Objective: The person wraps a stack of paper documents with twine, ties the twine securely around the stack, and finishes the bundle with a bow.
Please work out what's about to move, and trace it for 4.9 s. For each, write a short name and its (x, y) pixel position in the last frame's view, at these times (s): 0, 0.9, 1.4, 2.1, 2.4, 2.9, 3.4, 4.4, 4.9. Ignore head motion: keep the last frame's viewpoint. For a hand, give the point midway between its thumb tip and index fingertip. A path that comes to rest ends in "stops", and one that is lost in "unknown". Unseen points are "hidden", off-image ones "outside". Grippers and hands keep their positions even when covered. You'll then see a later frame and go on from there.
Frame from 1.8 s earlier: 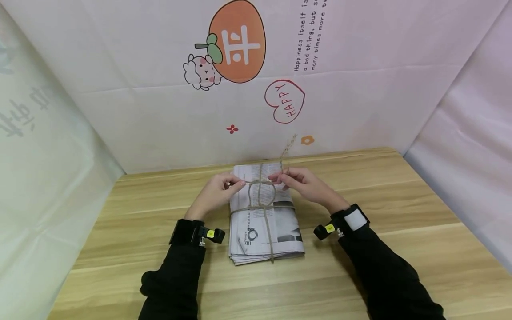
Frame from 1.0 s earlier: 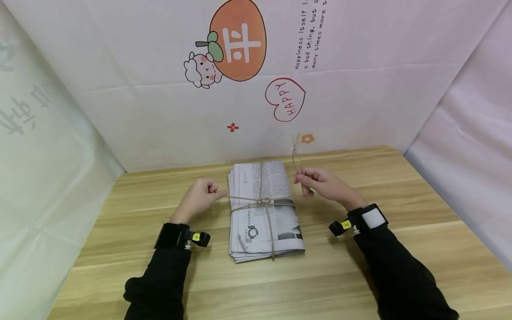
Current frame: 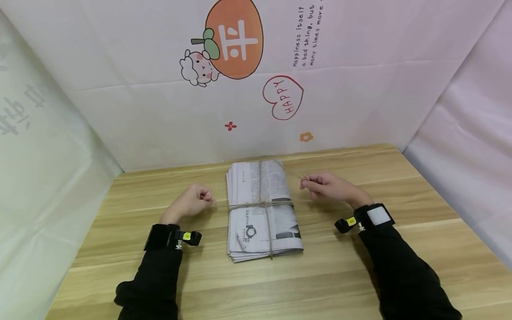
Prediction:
left hand: (213, 203) (212, 204) (220, 197) (241, 198) (243, 200) (240, 202) (241, 203) (245, 194) (248, 192)
right hand: (308, 187) (310, 175) (312, 173) (296, 199) (296, 200) (300, 203) (301, 199) (298, 193) (298, 194)

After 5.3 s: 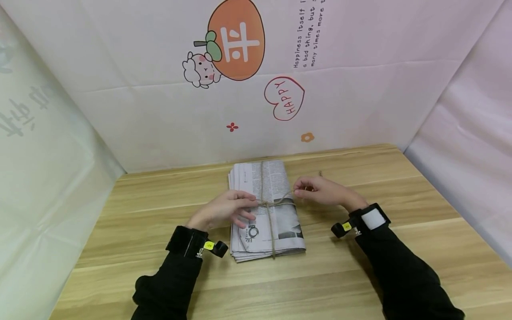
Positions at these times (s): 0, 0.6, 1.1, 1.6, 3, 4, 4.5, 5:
left hand: (258, 201) (255, 218) (256, 212) (254, 201) (255, 198) (254, 199) stops
right hand: (300, 194) (301, 194) (300, 192) (296, 192) (283, 186) (268, 181) (270, 182) (266, 196)

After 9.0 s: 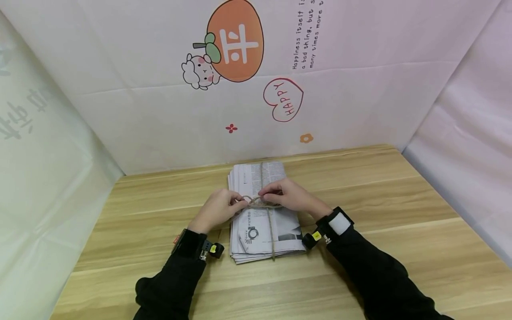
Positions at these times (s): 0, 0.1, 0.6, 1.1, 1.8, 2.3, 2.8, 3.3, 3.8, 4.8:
left hand: (251, 206) (252, 205) (247, 204) (248, 204) (248, 204) (249, 204) (252, 204) (253, 199) (253, 216) (257, 210)
right hand: (266, 196) (267, 196) (268, 195) (263, 206) (252, 226) (256, 229) (258, 230) (262, 227) (267, 222) (285, 211)

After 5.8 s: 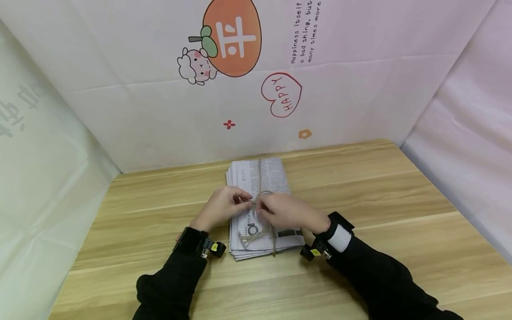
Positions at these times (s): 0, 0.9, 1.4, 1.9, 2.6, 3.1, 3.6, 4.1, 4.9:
left hand: (256, 202) (262, 204) (264, 205) (266, 207) (264, 202) stops
right hand: (264, 213) (275, 196) (280, 201) (280, 202) (281, 202) (277, 193) (272, 195) (276, 199) (271, 199)

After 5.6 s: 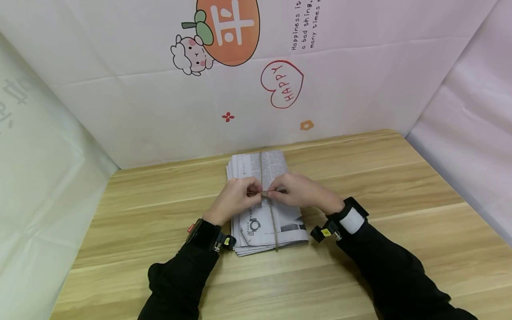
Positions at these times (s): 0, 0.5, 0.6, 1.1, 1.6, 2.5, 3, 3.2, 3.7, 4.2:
left hand: (266, 195) (266, 197) (266, 198) (266, 198) (268, 198) (254, 202) (251, 204) stops
right hand: (274, 197) (274, 194) (273, 193) (272, 200) (274, 198) (285, 190) (293, 192) (296, 193) stops

